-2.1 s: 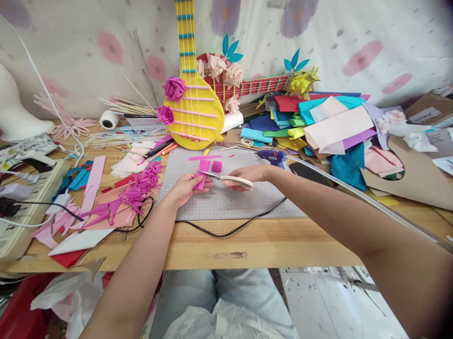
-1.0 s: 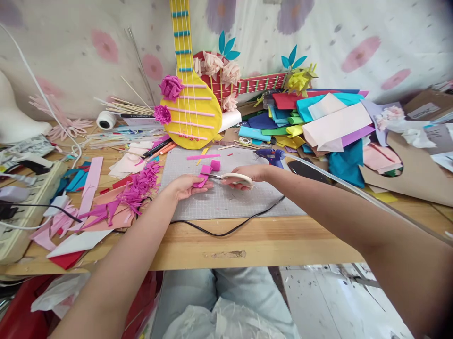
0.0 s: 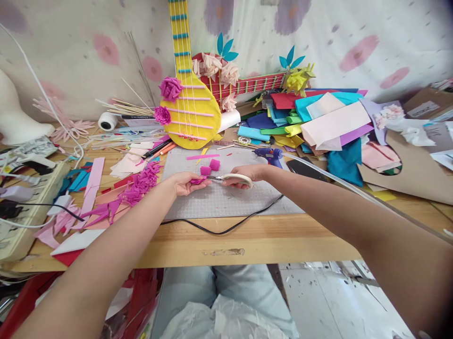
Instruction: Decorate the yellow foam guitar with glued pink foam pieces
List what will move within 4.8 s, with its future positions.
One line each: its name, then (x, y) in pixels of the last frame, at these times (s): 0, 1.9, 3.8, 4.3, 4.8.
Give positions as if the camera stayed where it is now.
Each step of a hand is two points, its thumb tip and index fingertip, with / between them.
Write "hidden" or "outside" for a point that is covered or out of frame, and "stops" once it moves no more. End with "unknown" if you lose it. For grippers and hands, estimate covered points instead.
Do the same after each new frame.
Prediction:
white-handled scissors: (229, 178) (220, 164) (218, 176) (218, 176) (208, 167)
pink foam strip: (197, 181) (188, 167) (193, 180) (194, 181) (198, 191)
left hand: (204, 178)/(208, 177) (191, 172)/(192, 172) (196, 180)/(197, 173) (197, 184)/(196, 181) (203, 195)/(200, 195)
right hand: (220, 188)/(233, 187) (211, 172)/(219, 174) (206, 179)/(220, 186) (208, 182)/(221, 185) (197, 188)/(206, 178)

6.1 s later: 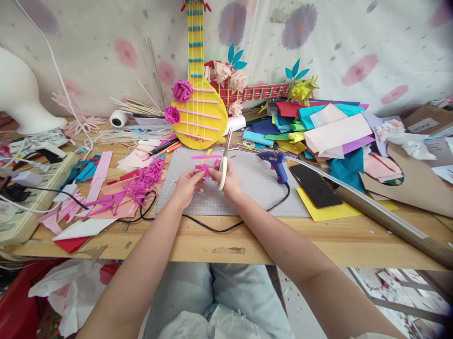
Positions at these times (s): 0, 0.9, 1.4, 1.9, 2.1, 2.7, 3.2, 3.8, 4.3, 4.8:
white-handled scissors: (224, 162) (218, 165) (206, 179) (207, 178) (208, 178) (209, 178) (211, 177) (212, 178) (208, 178) (199, 176)
pink foam strip: (204, 169) (196, 165) (189, 161) (190, 162) (191, 162) (190, 163) (191, 164) (192, 166) (187, 168) (175, 167)
left hand: (208, 172)/(206, 173) (198, 166)/(195, 168) (190, 162)/(188, 164) (191, 164)/(189, 166) (192, 165)/(189, 166) (191, 166)/(190, 165) (191, 167)/(189, 167) (195, 168)/(192, 170) (188, 169)/(187, 168) (178, 168)/(177, 163)
right hand: (207, 168)/(217, 167) (206, 168)/(214, 168) (194, 188)/(206, 186) (195, 184)/(209, 187) (197, 183)/(210, 186) (199, 181)/(210, 188) (201, 183)/(212, 187) (203, 182)/(215, 186) (200, 183)/(209, 189) (189, 176)/(198, 188)

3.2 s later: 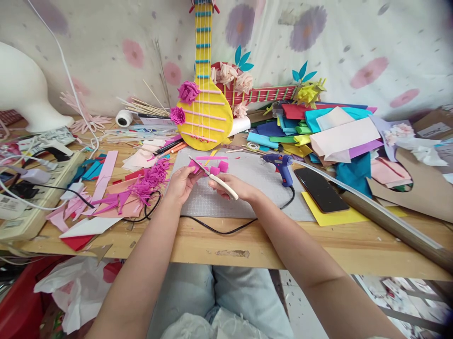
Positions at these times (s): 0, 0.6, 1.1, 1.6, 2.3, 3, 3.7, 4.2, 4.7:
white-handled scissors: (217, 179) (217, 180) (214, 180) (204, 178) (197, 182) (196, 173) (202, 168) (207, 162) (206, 175)
pink foam strip: (196, 165) (197, 167) (192, 169) (180, 168) (171, 173) (176, 173) (187, 171) (192, 166) (178, 154)
left hand: (196, 168)/(194, 168) (200, 169)/(197, 171) (193, 170)/(192, 169) (183, 168)/(182, 164) (173, 173)/(172, 171) (177, 173)/(174, 172) (188, 175)/(186, 165) (194, 166)/(193, 168) (178, 156)/(177, 155)
right hand: (206, 185)/(217, 189) (209, 184)/(220, 188) (205, 185)/(213, 191) (195, 177)/(202, 189) (184, 183)/(197, 191) (186, 169)/(194, 183) (188, 167)/(193, 172) (192, 168)/(202, 165) (194, 181)/(205, 184)

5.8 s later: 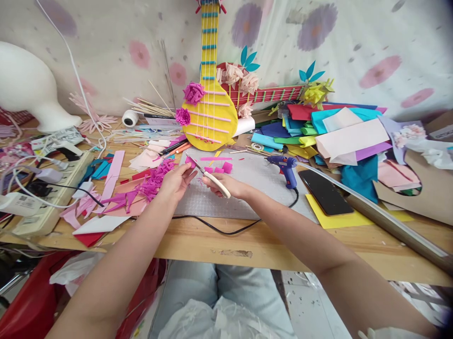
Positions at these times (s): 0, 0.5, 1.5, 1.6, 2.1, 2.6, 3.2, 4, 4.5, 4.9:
pink foam strip: (191, 163) (190, 167) (178, 176) (179, 176) (177, 174) (184, 176) stops
left hand: (191, 164)/(189, 163) (189, 168)/(188, 166) (180, 177)/(178, 176) (180, 177)/(177, 176) (175, 174)/(172, 172) (187, 175)/(185, 174) (189, 176)/(185, 177) stops

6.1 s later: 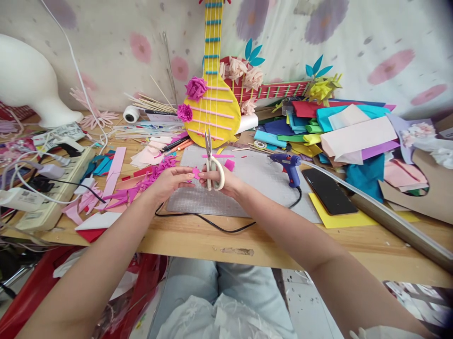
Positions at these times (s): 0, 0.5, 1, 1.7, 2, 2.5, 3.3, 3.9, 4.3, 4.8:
white-handled scissors: (212, 165) (212, 174) (216, 165) (218, 163) (215, 169) (223, 182) (217, 182) (211, 164) (212, 164) (218, 178)
pink foam strip: (196, 173) (203, 182) (199, 180) (201, 174) (200, 174) (199, 175) (193, 176) (193, 174) stops
left hand: (197, 176)/(198, 172) (204, 185)/(203, 181) (201, 183)/(197, 181) (205, 174)/(202, 174) (203, 174)/(200, 175) (201, 173)/(197, 173) (194, 176)/(191, 174) (194, 173)/(193, 174) (201, 175)/(199, 173) (201, 175)/(200, 172)
right hand: (195, 174)/(203, 171) (202, 184)/(204, 182) (203, 185)/(208, 175) (200, 175)/(212, 169) (204, 181)/(214, 175) (216, 194)/(225, 186) (210, 193)/(222, 186) (196, 181)/(206, 174) (200, 179)/(207, 171) (207, 187)/(217, 178)

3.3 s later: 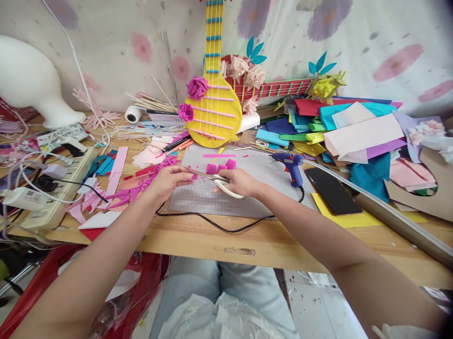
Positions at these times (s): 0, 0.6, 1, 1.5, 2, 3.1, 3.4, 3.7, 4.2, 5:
white-handled scissors: (218, 182) (212, 164) (213, 164) (219, 178) (221, 178) (220, 179) (218, 179) (218, 179) (218, 179) (214, 163)
right hand: (211, 192)/(223, 186) (198, 181)/(207, 173) (201, 179)/(208, 170) (209, 187)/(218, 178) (215, 188)/(225, 179) (214, 189)/(223, 181) (212, 189)/(222, 181) (213, 188)/(222, 181) (213, 187)/(223, 182) (195, 177)/(207, 171)

